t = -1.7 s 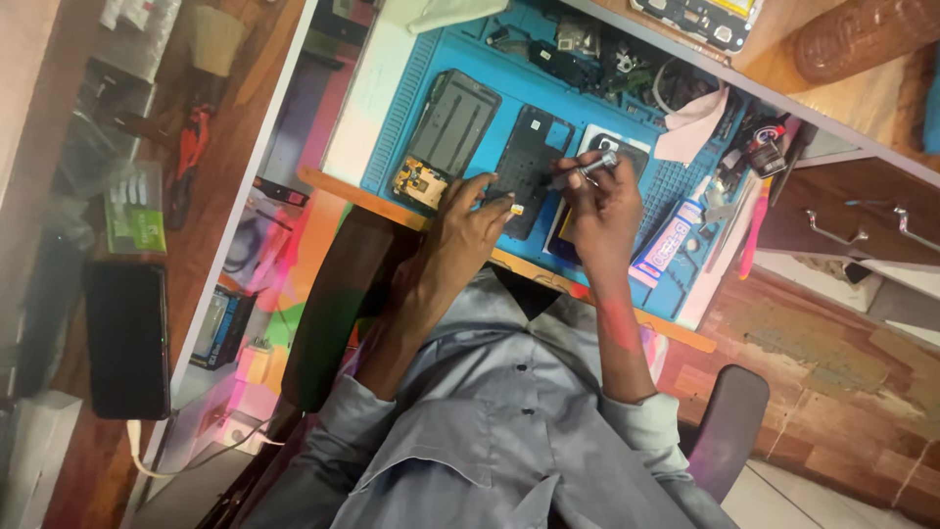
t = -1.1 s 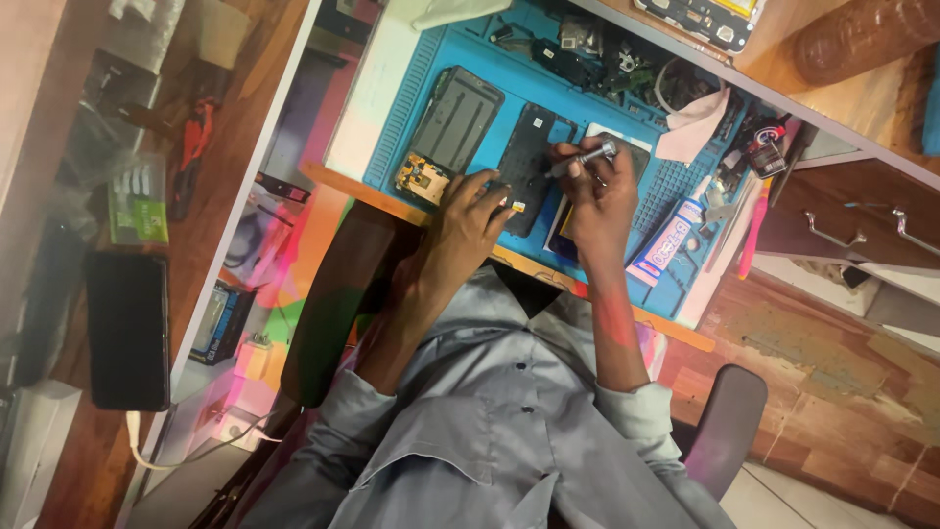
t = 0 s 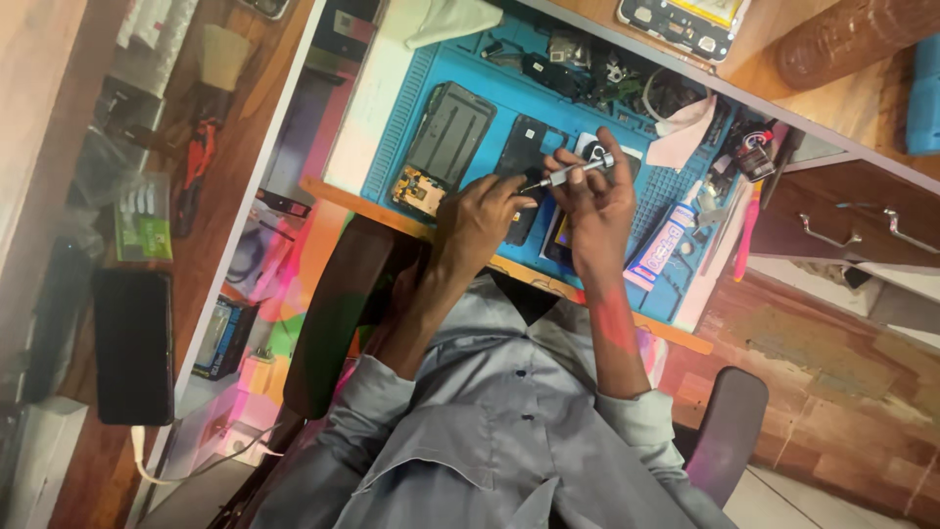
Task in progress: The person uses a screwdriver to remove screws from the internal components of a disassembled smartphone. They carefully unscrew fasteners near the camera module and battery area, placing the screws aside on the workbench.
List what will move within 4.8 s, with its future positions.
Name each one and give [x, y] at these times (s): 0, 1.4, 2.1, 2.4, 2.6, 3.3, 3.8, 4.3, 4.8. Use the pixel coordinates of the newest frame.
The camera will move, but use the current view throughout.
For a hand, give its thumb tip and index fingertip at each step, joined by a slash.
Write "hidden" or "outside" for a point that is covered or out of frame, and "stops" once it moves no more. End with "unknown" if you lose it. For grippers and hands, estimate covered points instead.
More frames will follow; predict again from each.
silver precision screwdriver: [573, 173] [568, 179] [572, 185] [572, 183] [573, 182] [576, 182] [596, 183] [678, 191] [679, 195]
left hand: [533, 200]/[519, 178] [521, 201]/[520, 187] [525, 211]/[523, 200] [524, 209]/[521, 200] [524, 209]/[520, 202] [523, 212]/[521, 201] [524, 212]/[524, 202] [587, 234]/[599, 229] [590, 233]/[601, 224]
right hand: [575, 169]/[602, 132] [578, 171]/[591, 144] [584, 174]/[605, 145] [573, 175]/[611, 139] [575, 175]/[613, 140] [575, 178]/[614, 139] [603, 181]/[638, 150] [680, 189]/[740, 177] [673, 193]/[741, 177]

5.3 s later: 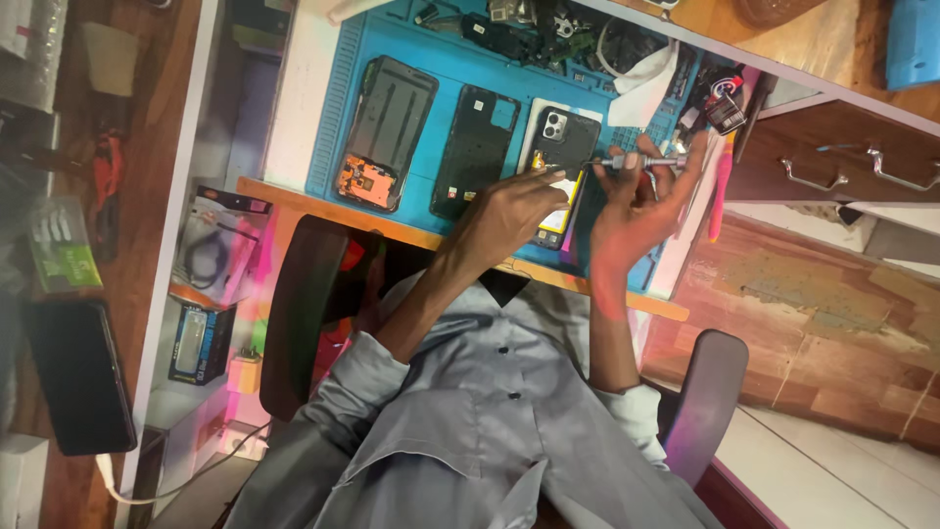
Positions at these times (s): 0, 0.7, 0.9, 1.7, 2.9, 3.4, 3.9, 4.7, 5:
silver precision screwdriver: [637, 162] [639, 163] [644, 163] [639, 163] [633, 162] [598, 155] [596, 155] [618, 157] [609, 158]
left hand: [549, 209]/[561, 200] [569, 196]/[574, 194] [560, 181]/[580, 156] [570, 186]/[571, 173] [559, 187]/[571, 156] [553, 187]/[566, 162] [559, 187]/[568, 161] [535, 194]/[546, 164] [525, 197]/[543, 167]
right hand: [629, 157]/[703, 134] [628, 158]/[703, 135] [637, 159]/[714, 141] [628, 158]/[703, 132] [627, 158]/[701, 134] [609, 166]/[626, 125] [613, 170]/[614, 131] [628, 176]/[642, 126] [618, 175]/[631, 134]

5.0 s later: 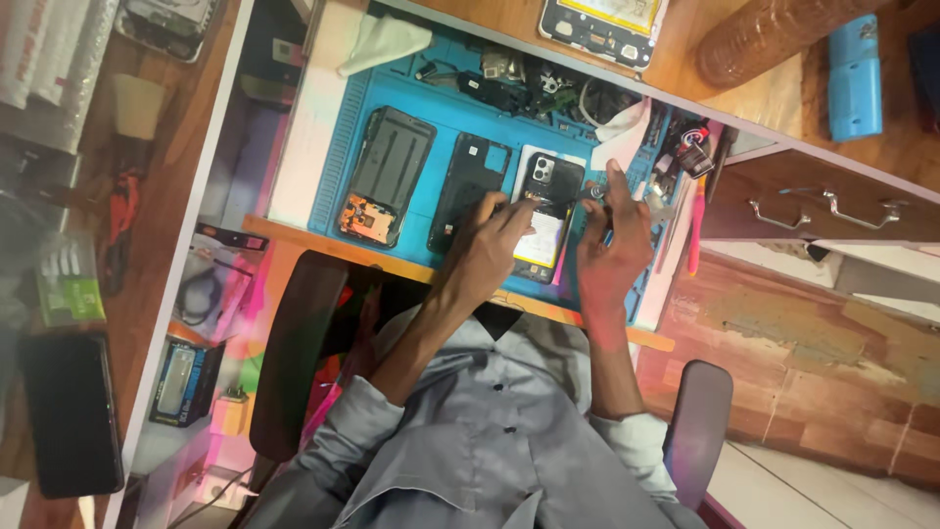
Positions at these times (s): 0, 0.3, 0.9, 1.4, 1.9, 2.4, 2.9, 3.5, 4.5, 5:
silver precision screwdriver: [595, 190] [609, 183] [581, 183] [585, 182] [581, 182] [564, 188] [567, 184] [564, 183] [580, 199] [574, 197]
left hand: [519, 225]/[535, 198] [520, 229]/[535, 194] [524, 227]/[534, 193] [521, 229]/[537, 194] [526, 224]/[534, 192] [536, 239]/[537, 222] [529, 231]/[525, 230] [516, 216]/[513, 209] [517, 217]/[517, 208] [517, 222]/[521, 205]
right hand: [603, 204]/[614, 168] [585, 189]/[655, 156] [576, 190]/[621, 149] [586, 193]/[633, 153] [579, 193]/[625, 152] [577, 198]/[567, 168] [581, 201]/[570, 163] [569, 196]/[571, 156] [564, 207]/[622, 169] [563, 201]/[607, 167]

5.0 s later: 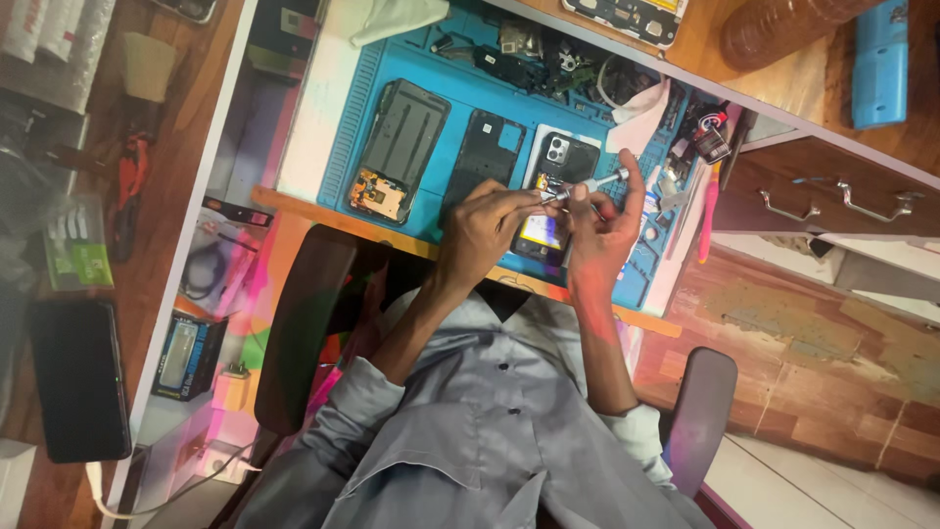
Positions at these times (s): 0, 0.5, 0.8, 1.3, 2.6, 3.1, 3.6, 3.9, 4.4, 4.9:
silver precision screwdriver: [587, 185] [604, 191] [603, 192] [605, 191] [604, 189] [603, 192] [603, 149] [578, 153] [543, 175] [547, 160]
left hand: [529, 209]/[534, 192] [535, 212]/[540, 193] [533, 211]/[537, 193] [529, 211]/[537, 196] [531, 209]/[539, 193] [529, 211]/[539, 194] [520, 212]/[528, 204] [521, 220]/[525, 211] [521, 221]/[524, 216] [501, 219]/[504, 218]
right hand: [577, 189]/[623, 156] [587, 192]/[655, 163] [583, 197]/[657, 164] [588, 195]/[660, 164] [584, 194]/[656, 163] [581, 196]/[654, 164] [589, 155]/[661, 119] [563, 162]/[616, 125] [544, 178]/[548, 147] [559, 178]/[555, 136]

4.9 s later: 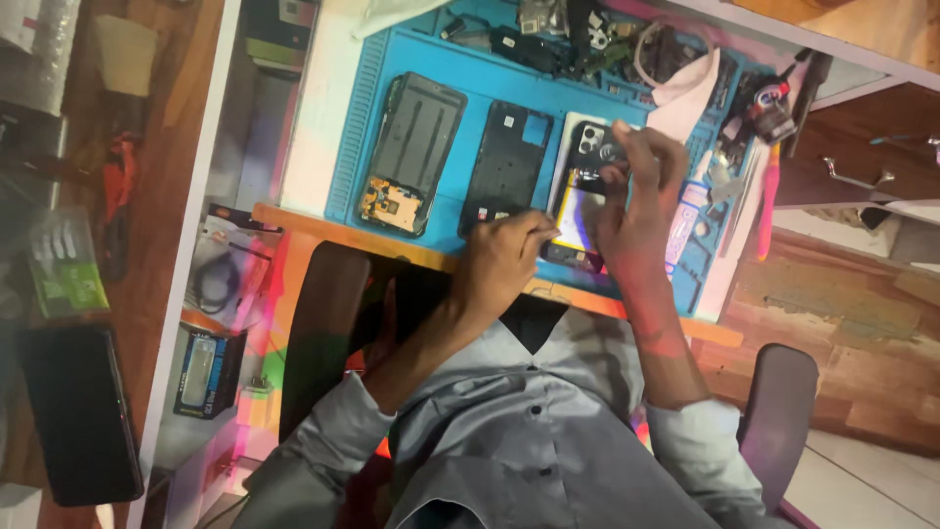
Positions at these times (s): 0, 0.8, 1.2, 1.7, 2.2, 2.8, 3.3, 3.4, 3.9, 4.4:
silver precision screwdriver: [607, 154] [601, 152] [599, 151] [604, 145] [638, 161] [637, 161] [677, 118] [668, 106] [659, 106] [658, 105]
left hand: [548, 225]/[551, 224] [550, 220]/[542, 222] [551, 191]/[555, 183] [559, 174]/[554, 167] [559, 178]/[560, 166] [559, 180]/[561, 165] [563, 183]/[560, 174] [565, 189]/[561, 182] stops
right hand: [620, 174]/[619, 124] [590, 171]/[612, 129] [618, 169]/[608, 125] [606, 156]/[624, 105] [619, 167]/[699, 136] [621, 168]/[697, 132] [656, 123]/[728, 94] [645, 112]/[721, 76] [635, 115]/[711, 74] [631, 113]/[709, 76]

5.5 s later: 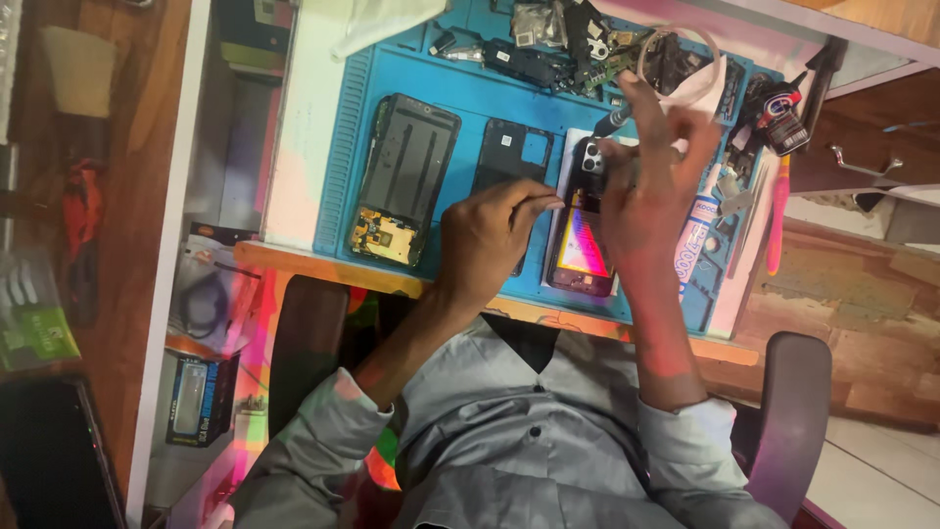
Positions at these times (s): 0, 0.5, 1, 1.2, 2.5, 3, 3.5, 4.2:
silver precision screwdriver: [615, 119] [612, 114] [617, 117] [615, 119] [609, 118] [610, 114] [658, 158] [650, 178]
right hand: [630, 149]/[629, 87] [616, 133]/[627, 79] [604, 137]/[632, 81] [614, 131]/[632, 72] [617, 129]/[620, 77] [622, 141]/[619, 76] [638, 169]/[724, 124] [630, 188]/[711, 148]

